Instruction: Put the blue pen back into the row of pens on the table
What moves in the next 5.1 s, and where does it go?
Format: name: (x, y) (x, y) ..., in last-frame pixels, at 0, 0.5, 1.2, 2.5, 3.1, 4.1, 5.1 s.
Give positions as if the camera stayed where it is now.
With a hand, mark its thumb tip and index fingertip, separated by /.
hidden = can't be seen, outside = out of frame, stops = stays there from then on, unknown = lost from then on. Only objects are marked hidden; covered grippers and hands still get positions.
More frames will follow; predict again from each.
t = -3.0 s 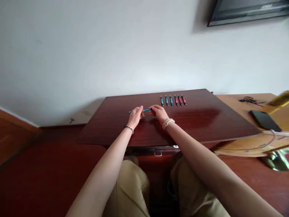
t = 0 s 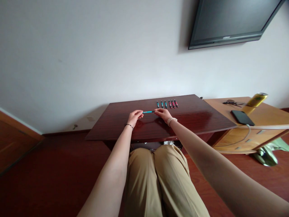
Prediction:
blue pen with black ends: (148, 112) (148, 112) (153, 107) (151, 108) (151, 111) stops
left hand: (143, 112)/(143, 112) (144, 113)/(143, 113) (137, 112)/(130, 109) (140, 114)/(140, 112) (140, 114)/(140, 112) (142, 115)/(142, 113) (141, 112)/(142, 114)
right hand: (154, 112)/(155, 111) (154, 110)/(156, 114) (159, 106)/(159, 110) (158, 108)/(158, 110) stops

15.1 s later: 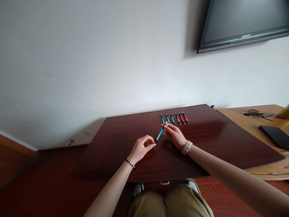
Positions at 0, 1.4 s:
blue pen with black ends: (160, 133) (157, 119)
left hand: (156, 145)/(154, 144) (157, 127)/(159, 123)
right hand: (165, 126)/(162, 127) (159, 124)/(155, 122)

